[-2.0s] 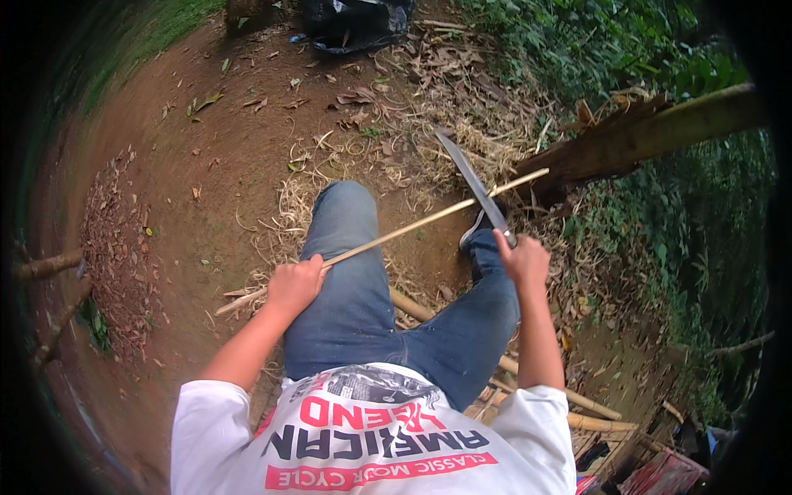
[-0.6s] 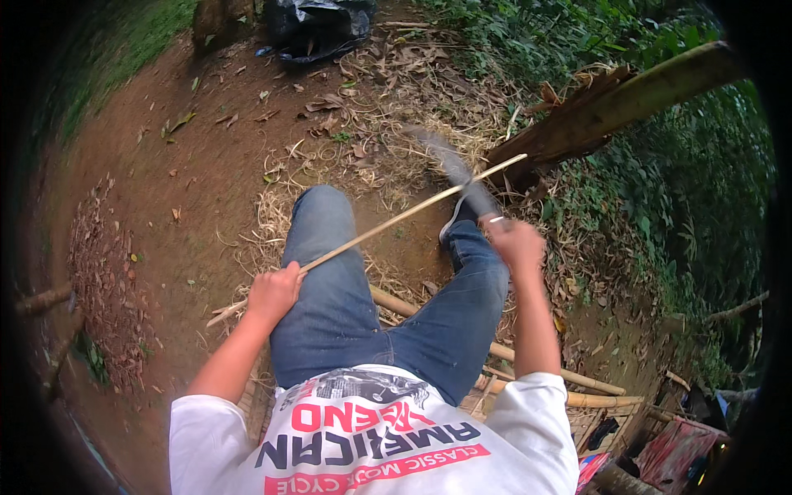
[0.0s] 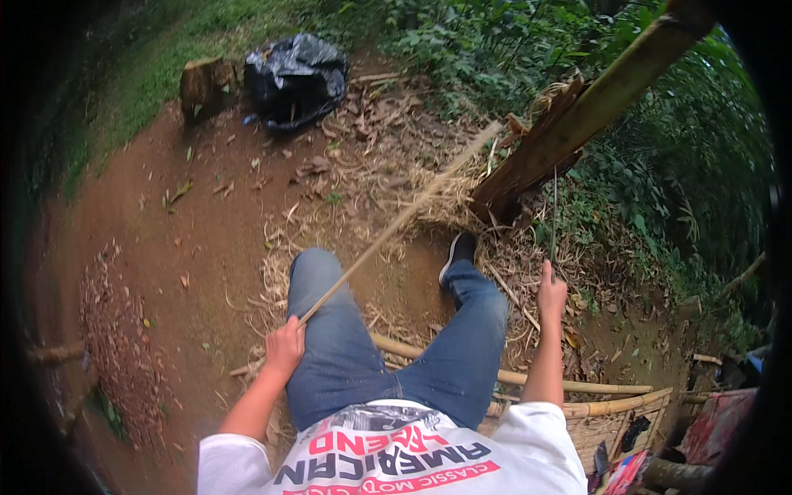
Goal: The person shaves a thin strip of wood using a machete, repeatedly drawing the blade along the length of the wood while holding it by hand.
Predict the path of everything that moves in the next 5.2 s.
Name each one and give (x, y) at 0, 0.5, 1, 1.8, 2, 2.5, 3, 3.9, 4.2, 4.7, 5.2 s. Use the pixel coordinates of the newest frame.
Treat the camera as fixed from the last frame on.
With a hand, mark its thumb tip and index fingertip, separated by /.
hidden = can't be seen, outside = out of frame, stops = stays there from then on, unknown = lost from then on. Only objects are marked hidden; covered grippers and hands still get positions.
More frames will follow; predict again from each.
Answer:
machete: (554, 229) (452, 269) (313, 321) (306, 302) (314, 302) (462, 255) (358, 296) (399, 279) (416, 262) (421, 256) (423, 254)
thin bamboo strip: (371, 250) (358, 257) (371, 290) (372, 274) (361, 275) (366, 293) (368, 291) (358, 317) (369, 308) stops
left hand: (304, 327)/(295, 330) (306, 326)/(297, 335) (311, 342)/(300, 358) (308, 337)/(299, 354) (307, 337)/(300, 355) (312, 336)/(303, 351) (311, 342)/(300, 356) (306, 359)/(283, 366) (309, 358)/(295, 363) (314, 358)/(293, 363) (320, 357)/(303, 364)
right hand: (544, 261)/(540, 288) (451, 321)/(444, 344) (344, 346)/(377, 336) (339, 334)/(366, 332) (352, 328)/(380, 322) (477, 286)/(494, 295) (380, 338)/(395, 340) (409, 333)/(419, 349) (414, 320)/(424, 322) (418, 310)/(429, 308) (436, 314)/(440, 309)

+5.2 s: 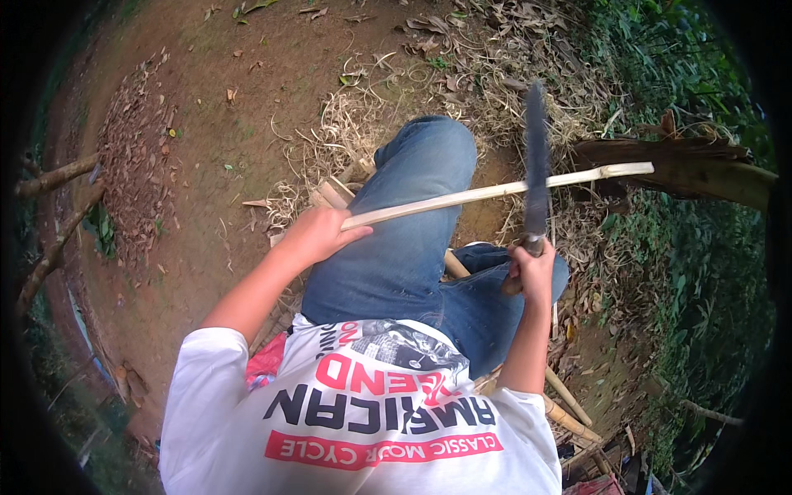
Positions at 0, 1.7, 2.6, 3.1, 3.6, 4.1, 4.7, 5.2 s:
machete: (536, 179) (497, 178) (454, 186) (402, 202) (436, 190) (553, 212) (568, 239) (593, 238)
thin bamboo strip: (458, 198) (462, 188) (456, 187) (460, 187) (462, 181) (468, 98) (364, 163) (396, 235)
left hand: (368, 233)/(342, 230) (388, 229)/(352, 240) (403, 236)/(358, 240) (403, 242)/(370, 233) (397, 252)/(365, 237) (458, 174)/(440, 207) (458, 212)/(465, 223) (342, 231)/(332, 203)
right hand: (513, 247)/(520, 245) (482, 253)/(487, 248) (460, 261)/(463, 250) (438, 272)/(441, 259) (433, 265)/(435, 247) (490, 264)/(497, 269) (504, 272)/(513, 270) (543, 265)/(550, 267)

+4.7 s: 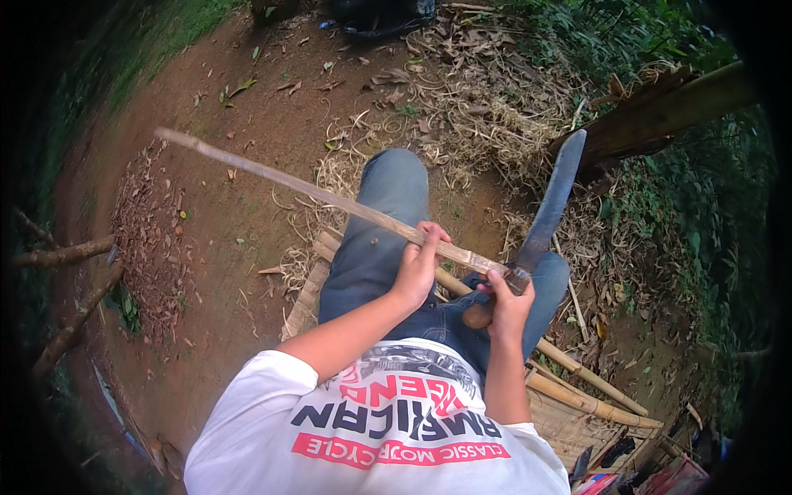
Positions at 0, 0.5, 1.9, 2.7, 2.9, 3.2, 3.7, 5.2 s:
machete: (544, 223) (570, 216) (428, 206) (411, 210) (463, 182) (472, 179) (490, 170) (435, 209)
thin bamboo strip: (346, 205) (385, 259) (376, 262) (376, 255) (381, 250) (378, 249) (384, 246) (396, 240)
left hand: (433, 226)/(443, 236) (340, 264)/(327, 242) (356, 279)/(339, 292) (359, 271)/(342, 285) (363, 268)/(348, 279) (361, 268)/(346, 279) (362, 264)/(347, 277) (366, 262)/(351, 274)
right hand: (493, 271)/(503, 268) (531, 256)/(539, 256) (473, 259)/(480, 254) (467, 255)/(476, 248) (481, 251)/(488, 246) (494, 246)/(504, 241) (506, 236)/(510, 234) (502, 245)/(509, 238)

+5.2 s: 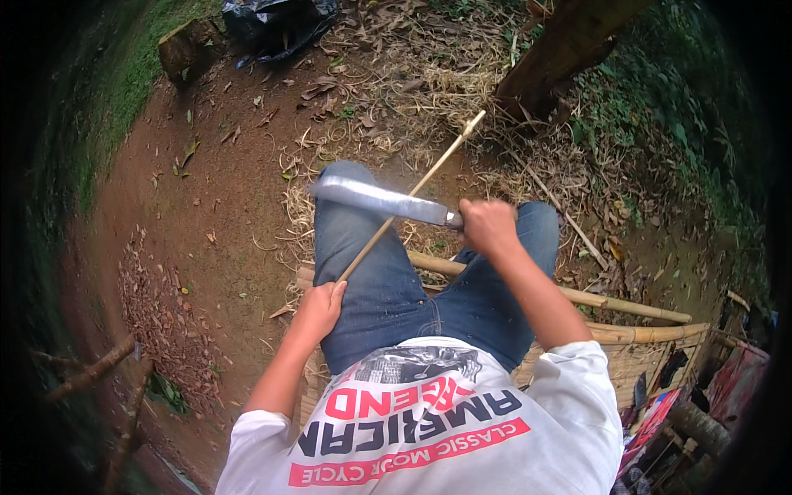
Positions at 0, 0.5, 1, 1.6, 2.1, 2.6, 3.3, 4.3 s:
machete: (396, 204) (480, 138) (404, 200) (492, 168) (462, 216) (407, 170) (362, 210) (440, 154)
thin bamboo strip: (366, 250) (367, 248) (368, 247) (369, 235) (363, 243) (356, 256) (369, 244) (377, 226)
right hand: (476, 216)/(480, 206) (494, 202)/(501, 200) (482, 214)/(486, 209) (483, 215)/(490, 226) (446, 236)/(452, 252) (439, 209)/(469, 213) (415, 226)/(447, 223) (465, 192)/(485, 213)

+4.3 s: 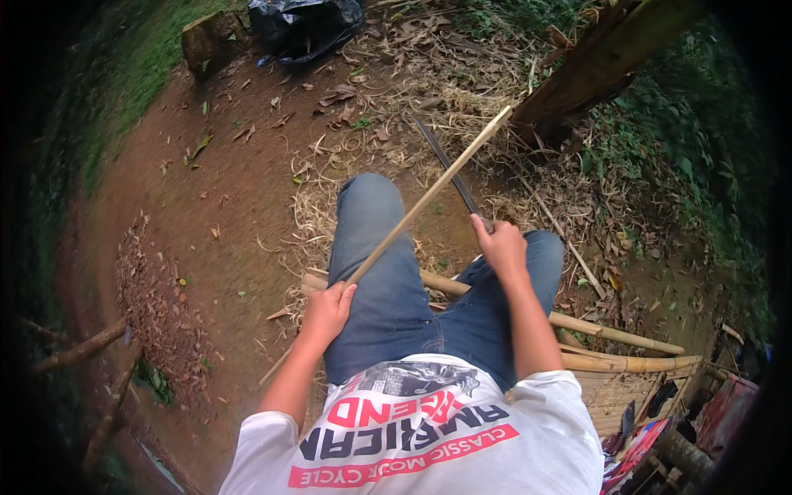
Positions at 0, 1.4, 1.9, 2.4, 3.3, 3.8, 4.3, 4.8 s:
machete: (453, 177) (479, 159) (530, 143) (498, 192) (531, 214) (517, 138) (551, 179) (524, 172)
thin bamboo strip: (386, 243) (377, 258) (379, 245) (371, 231) (139, 125) (342, 254) (416, 268) (428, 252)
left hand: (353, 287)/(344, 299) (351, 291)/(333, 305) (343, 289)/(328, 304) (349, 267)/(339, 274) (156, 112)/(183, 98) (399, 225)/(415, 210) (446, 297)/(451, 270) (346, 340)/(330, 332)
right hand: (474, 217)/(491, 238) (488, 206)/(506, 223) (533, 180)/(547, 200) (502, 231)/(507, 257) (493, 278)/(492, 294) (441, 251)/(450, 240) (461, 228)/(470, 244) (454, 223)/(464, 235)

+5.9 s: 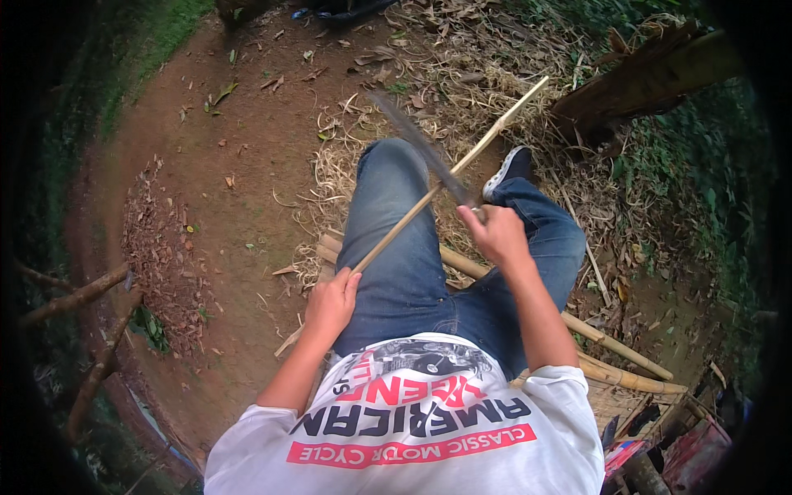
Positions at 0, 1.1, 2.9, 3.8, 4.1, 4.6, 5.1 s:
machete: (436, 165) (365, 213) (522, 111) (440, 174) (392, 193) (386, 198) (503, 127)
thin bamboo strip: (415, 210) (413, 208) (405, 185) (418, 195) (414, 198) (424, 202) (442, 198)
left hand: (358, 275)/(350, 282) (356, 273)/(347, 281) (343, 260)/(335, 270) (361, 259)/(348, 273) (360, 261)/(347, 276) (371, 260)/(357, 272) (375, 257)/(363, 265)
right hand: (452, 212)/(476, 228) (410, 238)/(445, 236) (536, 152)/(545, 173) (448, 234)/(455, 250) (440, 224)/(469, 227) (436, 225)/(467, 224) (530, 176)/(544, 193)

